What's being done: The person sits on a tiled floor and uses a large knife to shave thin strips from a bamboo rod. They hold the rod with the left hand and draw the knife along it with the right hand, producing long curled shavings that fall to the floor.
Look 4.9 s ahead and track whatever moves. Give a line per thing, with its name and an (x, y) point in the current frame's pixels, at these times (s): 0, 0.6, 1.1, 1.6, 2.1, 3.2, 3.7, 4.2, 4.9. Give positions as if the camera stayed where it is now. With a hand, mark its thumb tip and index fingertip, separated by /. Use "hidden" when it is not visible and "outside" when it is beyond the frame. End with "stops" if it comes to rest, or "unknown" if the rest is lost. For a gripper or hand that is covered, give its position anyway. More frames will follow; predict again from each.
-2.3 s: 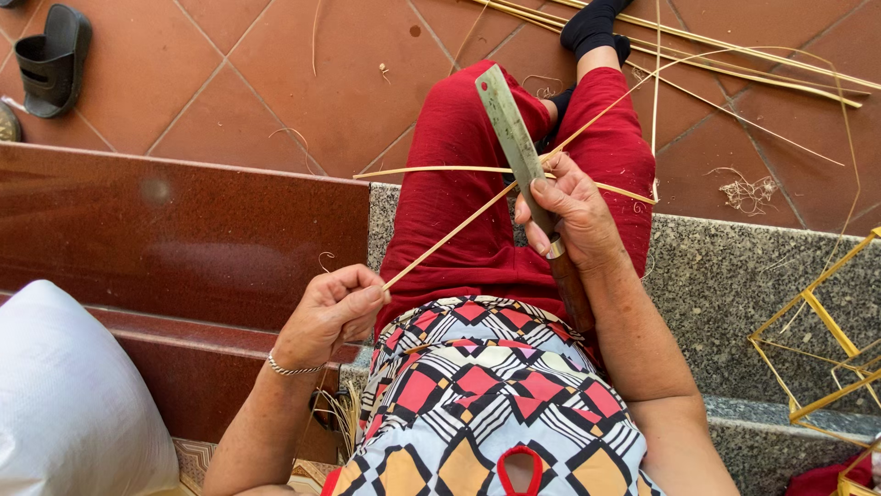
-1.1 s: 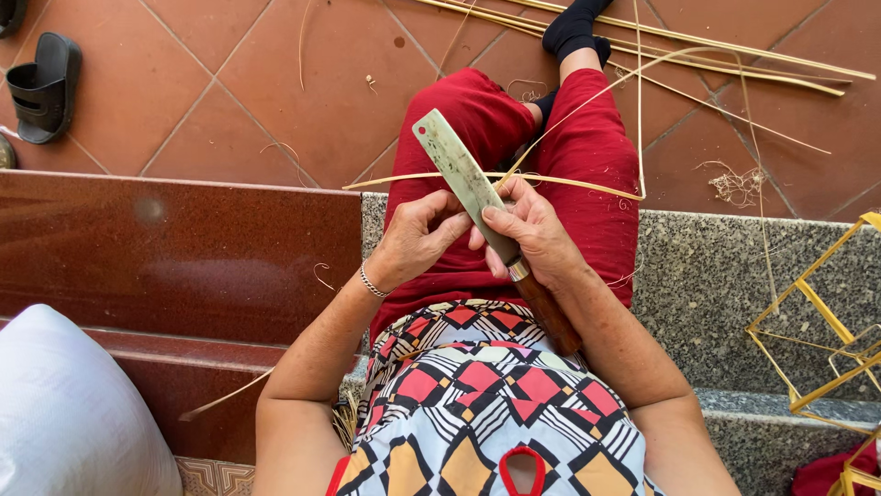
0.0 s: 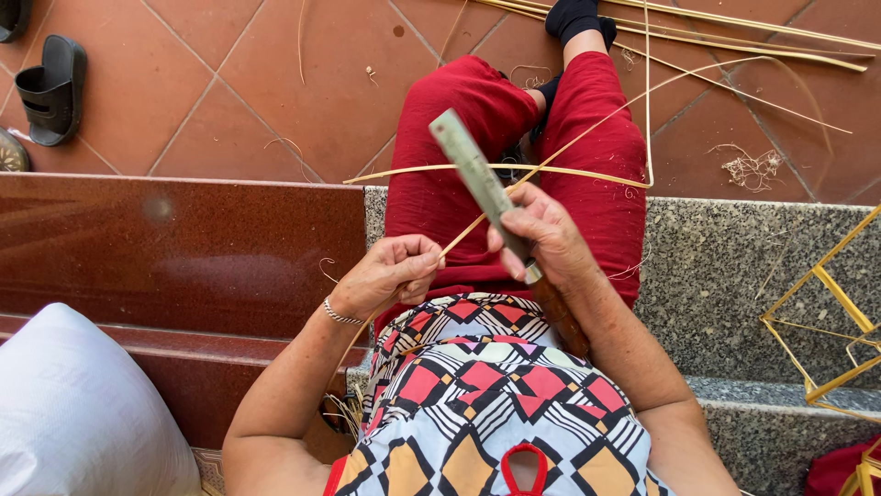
large knife with wooden handle: (507, 227) (525, 221) (545, 196) (498, 228) (502, 227) (504, 221) (596, 174) (576, 193) (493, 251)
long thin bamboo strip: (468, 229) (472, 230) (473, 211) (468, 202) (465, 228) (472, 212) (459, 217) (452, 220) (448, 234)
left hand: (432, 255)/(437, 268) (402, 283)/(407, 294) (382, 274)/(383, 279) (463, 206)/(469, 205) (440, 244)/(446, 252) (465, 227)/(465, 214) (426, 231)/(431, 242) (433, 230)/(437, 235) (436, 246)/(437, 240)
right hand: (512, 211)/(503, 201) (533, 199)/(524, 190) (548, 176)/(551, 165) (495, 208)/(490, 193) (506, 205)/(499, 196) (504, 200)/(499, 184) (599, 155)/(600, 133) (581, 168)/(557, 141) (481, 226)/(467, 204)

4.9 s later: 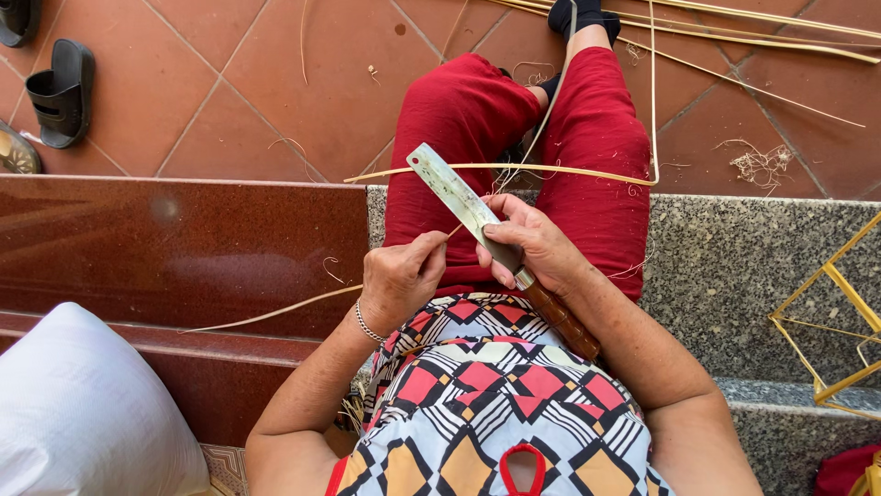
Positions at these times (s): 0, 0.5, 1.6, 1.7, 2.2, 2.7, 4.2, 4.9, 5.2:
large knife with wooden handle: (498, 248) (500, 249) (524, 235) (529, 232) (549, 219) (576, 204) (526, 227) (564, 214) (563, 211)
long thin bamboo strip: (453, 231) (450, 233) (455, 239) (456, 241) (460, 229) (476, 211) (486, 195) (481, 228) (474, 232)
left hand: (441, 244)/(441, 237) (437, 248)/(437, 240) (424, 266)/(427, 253) (422, 268)/(424, 255) (403, 270)/(404, 255) (366, 268)/(368, 255) (493, 206)/(491, 201) (455, 236)/(456, 244) (442, 245)/(443, 254)
right hand: (486, 223)/(472, 200) (481, 220)/(468, 204) (518, 205)/(512, 202) (525, 208)/(518, 199) (546, 194)/(535, 188) (577, 177)/(571, 171) (525, 204)/(520, 193) (566, 190)/(564, 182) (566, 189)/(566, 178)

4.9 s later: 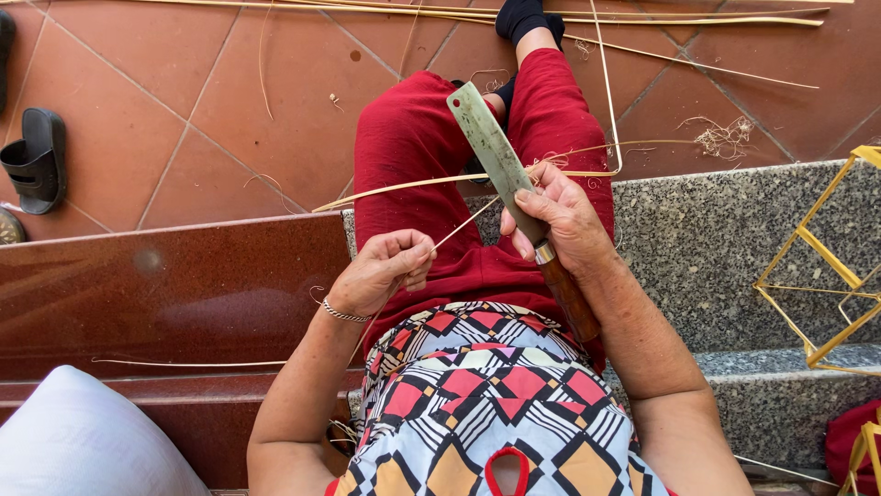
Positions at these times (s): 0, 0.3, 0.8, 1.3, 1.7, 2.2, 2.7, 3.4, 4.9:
large knife with wooden handle: (526, 214) (525, 211) (506, 224) (511, 229) (521, 227) (552, 203) (583, 199) (646, 183) (511, 253)
long thin bamboo strip: (447, 237) (442, 243) (462, 226) (459, 236) (444, 248) (404, 264) (370, 271) (348, 264) (463, 235)
left hand: (423, 249)/(427, 256) (413, 258)/(416, 267) (460, 234)/(465, 234) (451, 246)/(459, 248) (429, 259)/(438, 264) (384, 277)/(393, 282) (352, 280)/(361, 283) (331, 273)/(341, 275) (457, 237)/(472, 240)
right hand: (523, 190)/(522, 183) (523, 189)/(524, 178) (502, 203)/(498, 190) (506, 205)/(500, 197) (519, 199)/(513, 192) (553, 183)/(551, 178) (588, 174)/(585, 170) (656, 154)/(650, 146) (511, 237)/(498, 211)

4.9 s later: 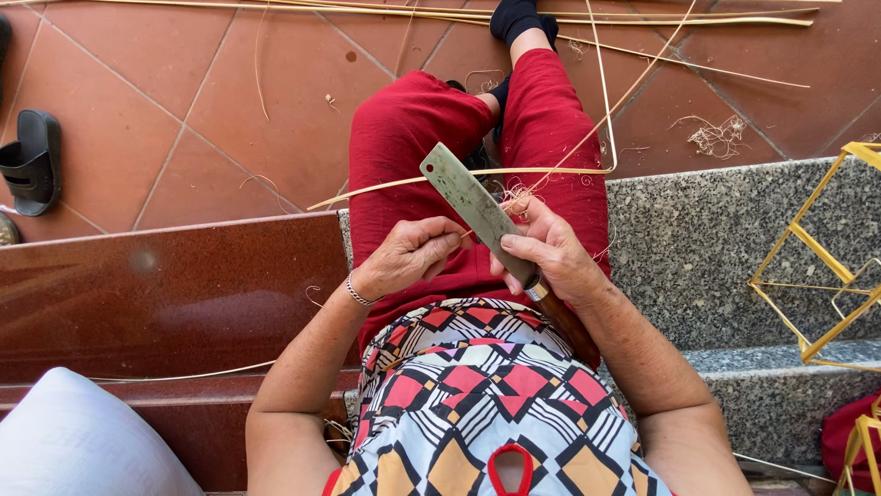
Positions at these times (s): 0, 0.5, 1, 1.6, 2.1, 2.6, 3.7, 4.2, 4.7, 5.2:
large knife with wooden handle: (508, 254) (546, 232) (585, 210) (606, 199) (633, 190) (732, 187) (693, 244) (515, 257) (534, 243) (548, 232)
long thin bamboo strip: (461, 236) (451, 247) (416, 257) (377, 258) (352, 261) (302, 255) (476, 218) (451, 230) (479, 224) (479, 222)
left hand: (455, 237)/(469, 241) (438, 249)/(448, 261) (398, 261)/(412, 271) (353, 266)/(367, 273) (327, 268)/(341, 271) (304, 254)/(320, 258) (436, 229)/(443, 232) (473, 225)/(486, 216) (470, 235)/(474, 236) (440, 246)/(447, 247)
right hand: (508, 238)/(495, 212) (551, 217)/(543, 191) (591, 200)/(590, 177) (613, 188)/(614, 165) (641, 173)/(647, 152) (757, 150)/(754, 139) (730, 186)/(717, 148) (510, 234)/(500, 211) (532, 222)/(528, 200) (549, 212)/(547, 192)

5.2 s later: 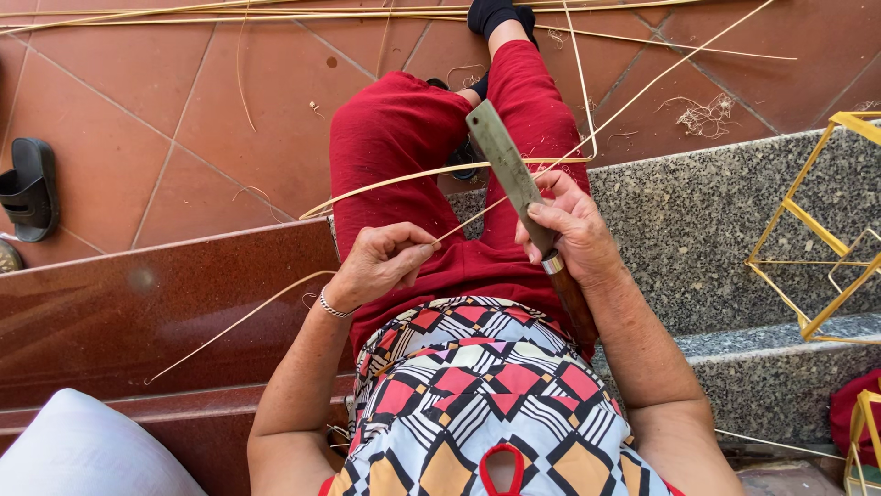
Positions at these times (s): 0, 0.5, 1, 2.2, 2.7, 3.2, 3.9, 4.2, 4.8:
large knife with wooden handle: (535, 227) (563, 205) (576, 194) (676, 181) (631, 216) (644, 282) (563, 238) (518, 243) (750, 190)
long thin bamboo strip: (465, 222) (490, 202) (497, 196) (507, 182) (448, 201) (347, 233) (509, 139) (528, 177) (519, 190)
left hand: (428, 249)/(436, 248) (391, 257)/(401, 257) (362, 267)/(371, 266) (376, 228)/(375, 218) (396, 199)/(420, 194) (335, 168)/(339, 140) (461, 200)/(462, 197) (455, 219)/(454, 217) (428, 226)/(427, 214)
right hand: (535, 207)/(533, 187) (566, 189)/(565, 166) (582, 180)/(581, 158) (690, 154)/(686, 135) (641, 184)/(634, 167) (663, 242)/(634, 213) (564, 220)/(538, 173) (506, 217)/(486, 190) (807, 144)/(803, 60)

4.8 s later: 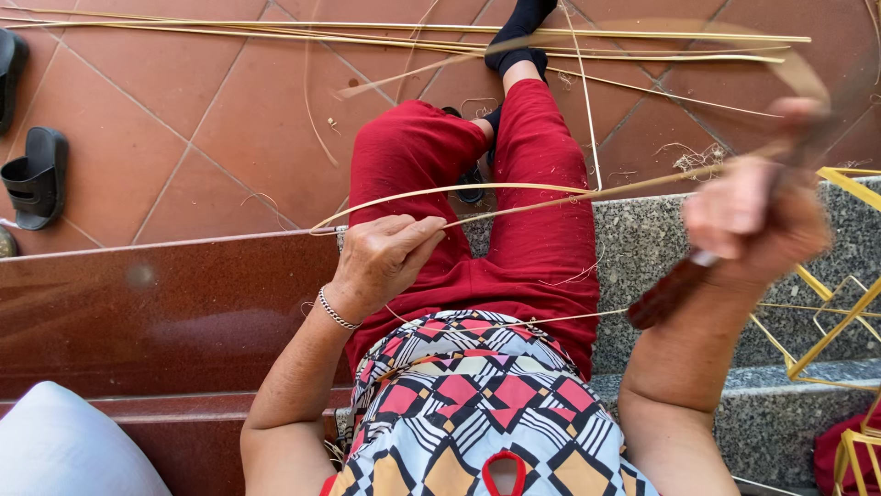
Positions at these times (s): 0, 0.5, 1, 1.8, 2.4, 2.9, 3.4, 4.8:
large knife with wooden handle: (743, 220) (596, 270) (501, 268) (540, 240) (562, 221) (580, 208) (495, 224) (523, 245)
long thin bamboo strip: (530, 207) (505, 199) (470, 234) (472, 229) (447, 222) (414, 198) (406, 201) (435, 252)
left hand: (440, 235)/(441, 224) (477, 223)/(479, 216) (466, 242)/(472, 233) (441, 251)/(443, 242) (388, 250)/(393, 238) (298, 229)/(299, 210) (388, 242)/(374, 182) (442, 259)/(449, 244)
right hand: (795, 182)/(791, 108) (601, 236)/(574, 209) (494, 248)/(481, 228) (537, 219)/(528, 200) (561, 199)/(555, 182) (584, 182)/(576, 167) (495, 203)/(486, 188) (521, 224)/(516, 210)

